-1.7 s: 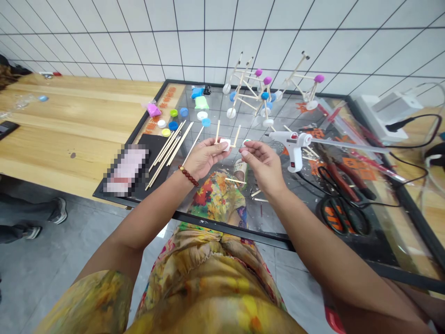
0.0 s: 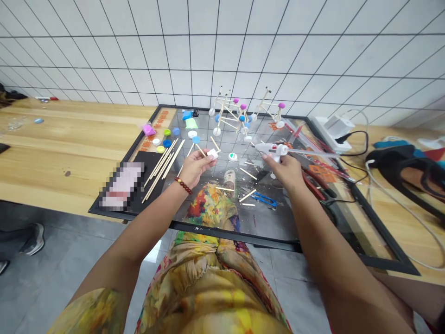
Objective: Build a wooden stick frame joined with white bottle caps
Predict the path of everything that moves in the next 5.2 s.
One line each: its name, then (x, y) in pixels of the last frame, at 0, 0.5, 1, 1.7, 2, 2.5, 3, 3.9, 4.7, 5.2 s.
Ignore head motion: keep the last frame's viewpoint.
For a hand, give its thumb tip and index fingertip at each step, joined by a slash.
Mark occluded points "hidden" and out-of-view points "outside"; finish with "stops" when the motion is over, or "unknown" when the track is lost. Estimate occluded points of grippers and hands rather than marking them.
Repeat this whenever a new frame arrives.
white bottle cap with attached wooden sticks: (212, 154) (213, 155) (214, 155) (215, 156) (215, 155) (215, 156) (216, 157) (214, 157) (220, 159) (219, 159)
white hot glue gun: (275, 150) (274, 148) (268, 145) (265, 151) (257, 155) (255, 155) (256, 156) stops
left hand: (217, 156)/(209, 153) (217, 157)/(210, 154) (218, 158)/(211, 154) (219, 159)/(213, 153) (217, 160)/(212, 153) (219, 162)/(212, 154) (220, 162)/(212, 155) (218, 163)/(212, 153) (215, 163)/(221, 158) (215, 162)/(220, 157)
right hand: (262, 156)/(267, 162) (266, 154)/(268, 154) (262, 152)/(265, 158) (256, 157)/(255, 159) (249, 163)/(246, 161) (248, 164)/(244, 160) (248, 165)/(246, 161) (251, 163)/(246, 161) (250, 165)/(247, 163) (252, 166)/(250, 165)

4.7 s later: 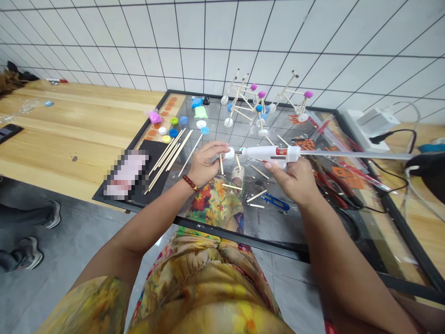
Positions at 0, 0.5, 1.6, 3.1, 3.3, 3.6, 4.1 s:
white hot glue gun: (274, 154) (274, 154) (279, 151) (285, 153) (286, 152) stops
left hand: (223, 157)/(231, 152) (223, 156)/(229, 151) (231, 155)/(227, 151) (225, 151)/(219, 147) (226, 150)/(220, 147) (229, 152)/(222, 148) (238, 161)/(233, 155)
right hand: (263, 162)/(259, 159) (265, 163)/(262, 161) (267, 161)/(264, 157) (271, 163)/(278, 165) (282, 170)/(300, 177) (260, 156)/(261, 159) (243, 153)/(243, 156)

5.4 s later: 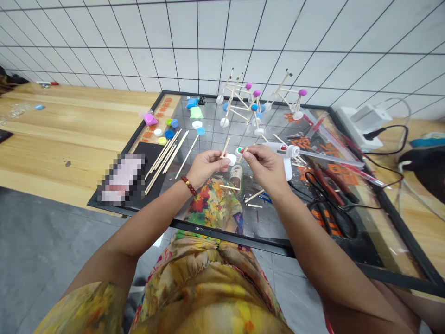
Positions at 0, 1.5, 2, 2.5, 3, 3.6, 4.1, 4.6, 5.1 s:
right hand: (242, 152)/(240, 153) (240, 158)/(240, 154) (238, 160)/(241, 160) (239, 158)/(242, 158) (238, 160)/(240, 155) (244, 153)/(247, 155) stops

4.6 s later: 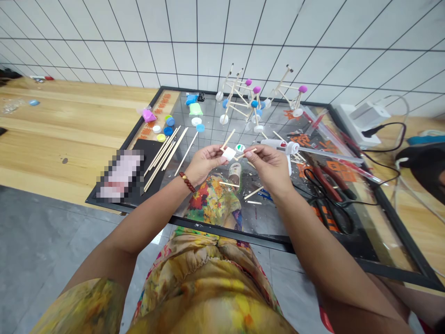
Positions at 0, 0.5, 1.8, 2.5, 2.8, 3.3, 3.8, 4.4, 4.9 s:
white bottle cap with attached wooden sticks: (229, 153) (229, 154) (230, 155) (218, 155) stops
left hand: (232, 159)/(227, 150) (232, 159)/(227, 150) (230, 160)/(228, 148) (213, 156)/(218, 147) (213, 156)/(218, 150) (206, 167)/(218, 146) (211, 164)/(220, 156) (212, 161)/(220, 154) (210, 162)/(221, 151)
right hand: (242, 151)/(245, 152) (242, 153)/(245, 152) (239, 155)/(241, 146) (229, 165)/(225, 161) (227, 166)/(222, 167) (229, 168)/(223, 164) (228, 167)/(225, 167) stops

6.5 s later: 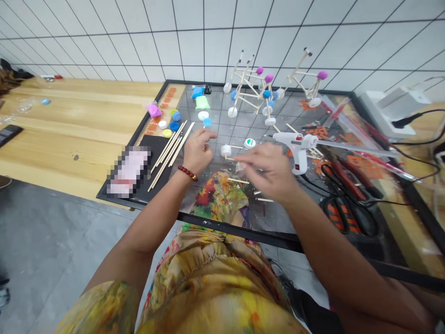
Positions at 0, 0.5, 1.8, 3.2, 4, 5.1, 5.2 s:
short wooden stick: (238, 181) (238, 181) (231, 181) (242, 160) (243, 157) (243, 152) (244, 148)
left hand: (203, 147)/(217, 139) (205, 146)/(218, 136) (214, 148)/(227, 142) (211, 149)/(220, 143) (221, 164)/(225, 139) (222, 162)/(225, 140) (224, 162)/(225, 139)
right hand: (243, 164)/(232, 164) (249, 159)/(253, 165) (240, 180)/(226, 181) (248, 171)/(242, 153) (249, 165)/(244, 159) (251, 158)/(247, 158) (256, 150)/(253, 151)

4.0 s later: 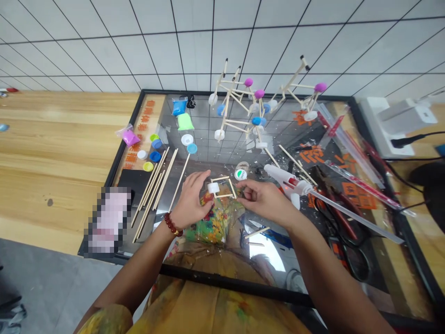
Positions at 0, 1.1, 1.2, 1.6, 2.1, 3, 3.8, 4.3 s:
white hot glue gun: (291, 183) (291, 183) (291, 183) (291, 183) (291, 183) (291, 183) (296, 169) (293, 177)
right hand: (239, 199)/(234, 190) (241, 193)/(237, 190) (245, 190)/(242, 187) (276, 199)/(271, 197) (257, 207)/(251, 205) (295, 192)/(305, 198) (282, 187)/(300, 180) (278, 194)/(296, 191)

